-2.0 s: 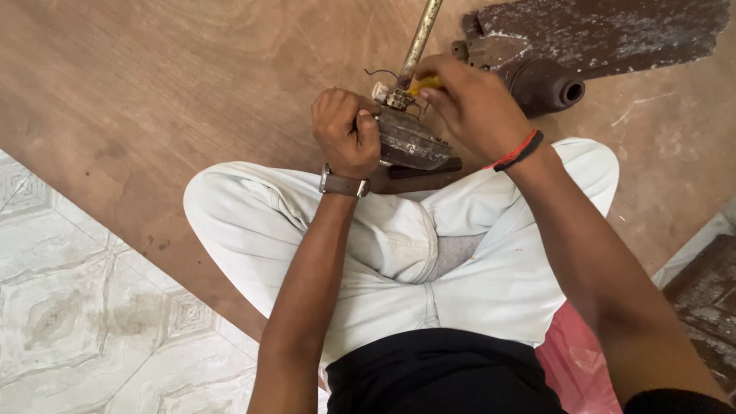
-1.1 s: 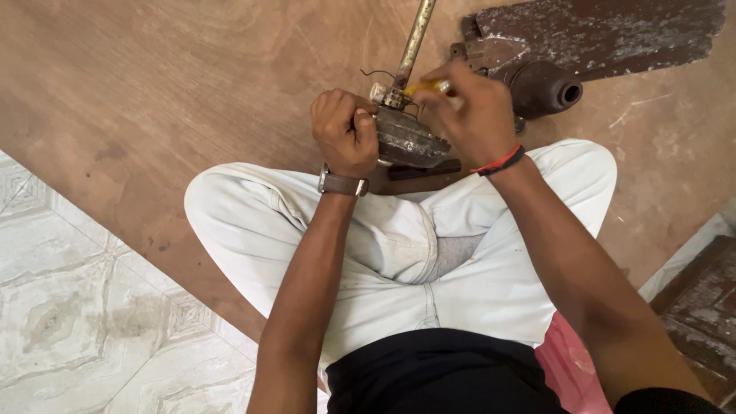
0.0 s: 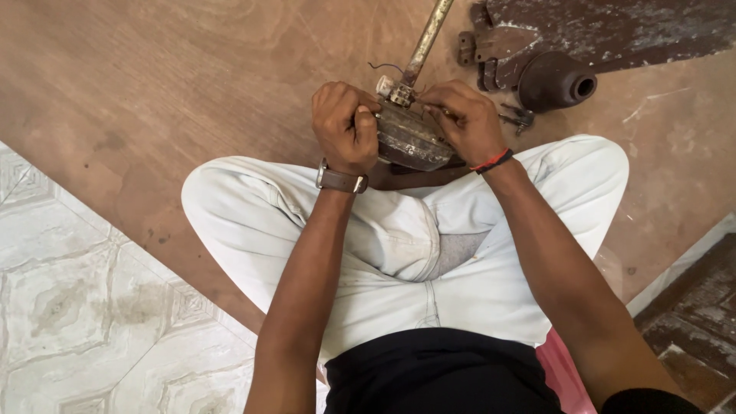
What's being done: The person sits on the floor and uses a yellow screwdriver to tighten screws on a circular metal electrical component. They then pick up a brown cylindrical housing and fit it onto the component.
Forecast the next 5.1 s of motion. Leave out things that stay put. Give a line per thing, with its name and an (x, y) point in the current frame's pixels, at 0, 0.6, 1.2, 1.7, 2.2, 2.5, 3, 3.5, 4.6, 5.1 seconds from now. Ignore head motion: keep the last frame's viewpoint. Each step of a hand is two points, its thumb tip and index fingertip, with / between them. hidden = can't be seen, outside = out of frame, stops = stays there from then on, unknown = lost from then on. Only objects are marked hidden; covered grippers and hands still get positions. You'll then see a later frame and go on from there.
round metal fan motor with rod: (409, 136) (417, 136) (423, 139) (362, 124) (347, 120) (353, 122) (352, 121) (358, 120) (405, 127) (412, 126)
yellow screwdriver: (446, 112) (449, 116) (443, 110) (439, 106) (427, 99) (413, 96) (409, 98) (410, 94) (454, 100) (469, 89)
left hand: (367, 109)/(370, 111) (368, 107)/(374, 109) (369, 106)/(378, 110) (297, 73)/(309, 74) (283, 75)/(293, 71) (288, 76)/(297, 77) (286, 73)/(295, 73) (290, 70)/(302, 69) (345, 89)/(356, 91) (352, 95)/(361, 95)
right hand: (429, 112)/(424, 99) (441, 116)/(428, 102) (458, 118)/(439, 105) (430, 104)/(427, 97) (411, 97)/(408, 90) (403, 99)/(400, 92) (400, 99)/(397, 89) (401, 96)/(401, 89) (434, 98)/(434, 90) (452, 88)/(445, 77)

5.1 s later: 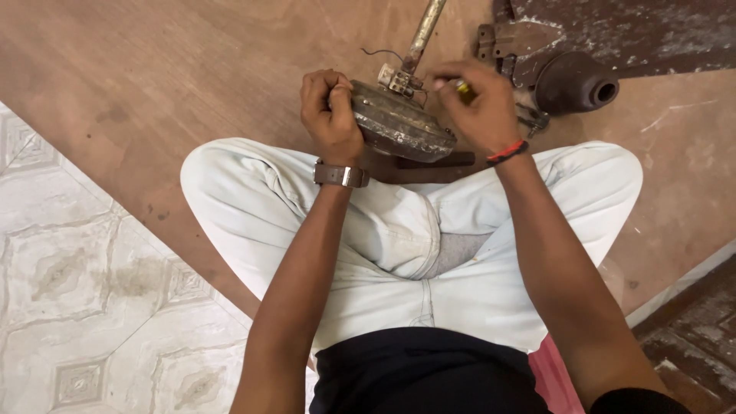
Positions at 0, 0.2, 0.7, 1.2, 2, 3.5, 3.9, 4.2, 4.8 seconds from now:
yellow screwdriver: (461, 87) (497, 76) (442, 66) (425, 69) (411, 76) (404, 77) (403, 79) (408, 79) (412, 83)
right hand: (444, 85)/(437, 74) (487, 50)/(481, 31) (444, 61)/(446, 38) (431, 65)/(423, 41) (417, 85)/(400, 55) (409, 86)/(397, 53) (414, 86)/(410, 64) (419, 83)/(424, 61) (416, 84)/(442, 76)

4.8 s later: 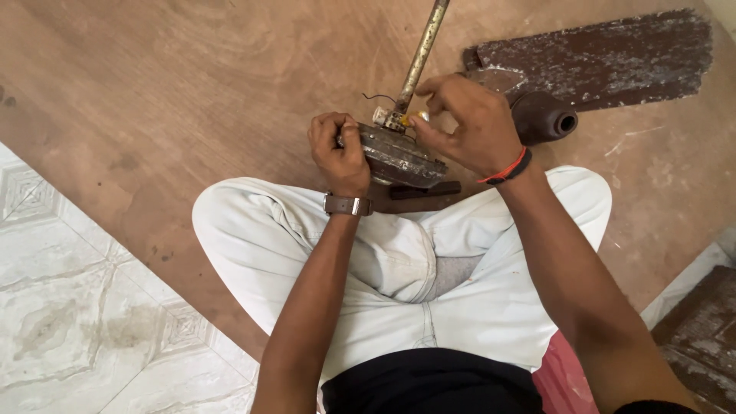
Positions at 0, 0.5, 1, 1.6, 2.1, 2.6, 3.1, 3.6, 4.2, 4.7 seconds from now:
right hand: (416, 119)/(437, 112) (396, 106)/(424, 120) (417, 91)/(408, 100) (402, 112)/(433, 102) (392, 96)/(426, 116) (411, 112)/(406, 107) (409, 107)/(461, 121) (430, 82)/(455, 107) (418, 101)/(393, 112) (414, 125)/(415, 105)

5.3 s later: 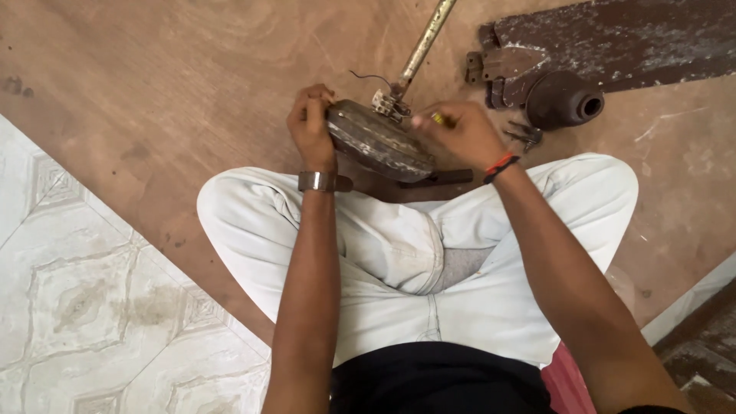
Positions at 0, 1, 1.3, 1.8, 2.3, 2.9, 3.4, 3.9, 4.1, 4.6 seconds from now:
round metal fan motor with rod: (378, 140) (377, 133) (392, 138) (393, 140) (380, 133) (375, 132) (377, 134) stops
yellow screwdriver: (438, 118) (432, 109) (443, 114) (443, 121) (541, 145) (589, 117) (577, 118) (449, 118) (434, 117) (429, 110)
left hand: (318, 96)/(330, 99) (309, 100)/(324, 100) (330, 104)/(341, 103) (340, 106)/(348, 108) (310, 106)/(326, 107) (304, 106)/(319, 105) (307, 108)/(319, 106) (317, 112)/(328, 111) stops
right hand: (422, 121)/(422, 122) (413, 116)/(415, 116) (423, 119)/(424, 118) (423, 126)/(423, 127) (582, 94)/(555, 99) (655, 104)/(615, 94) (632, 103)/(602, 101) (426, 123)/(424, 115) (409, 123)/(408, 118) (408, 115)/(412, 119)

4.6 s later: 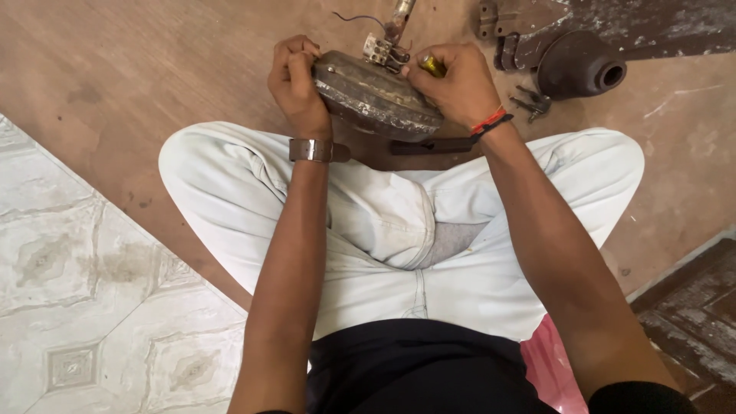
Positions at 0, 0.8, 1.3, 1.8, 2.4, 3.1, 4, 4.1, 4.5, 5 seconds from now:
yellow screwdriver: (432, 66) (422, 68) (473, 58) (521, 101) (503, 113) (498, 111) (480, 75) (480, 71) (446, 51) (424, 61)
left hand: (300, 56)/(314, 57) (307, 57)/(318, 59) (316, 62)/(326, 63) (311, 62)/(320, 63) (314, 64)/(324, 66) (318, 62)/(327, 65) (318, 58)/(326, 60) (320, 57)/(327, 60) stops
right hand: (408, 70)/(412, 75) (400, 72)/(405, 64) (445, 51)/(448, 45) (513, 106)/(515, 101) (492, 125)/(504, 115) (492, 117)/(499, 112) (486, 44)/(474, 34) (481, 42)/(472, 32) (410, 53)/(408, 41) (400, 59)/(393, 45)

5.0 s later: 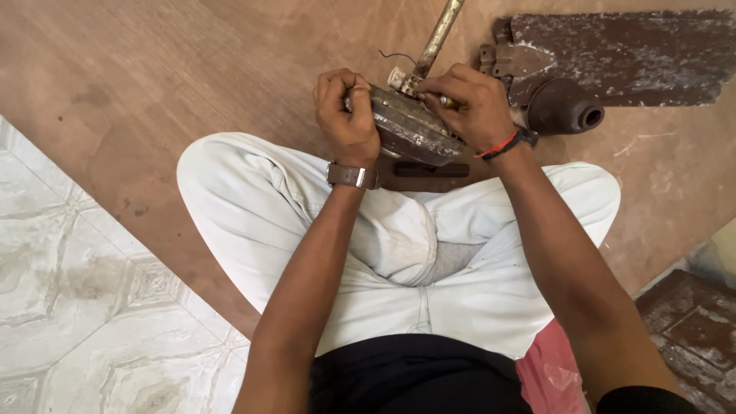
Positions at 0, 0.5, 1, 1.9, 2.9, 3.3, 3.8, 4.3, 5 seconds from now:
yellow screwdriver: (449, 102) (442, 109) (509, 83) (454, 103) (445, 104) (441, 96) stops
right hand: (425, 98)/(422, 85) (437, 108)/(418, 91) (517, 56)/(503, 55) (460, 107)/(460, 97) (447, 115)/(445, 94) (437, 109)/(459, 92) (437, 103)/(450, 84) (462, 105)/(458, 89) (461, 110)/(459, 97)

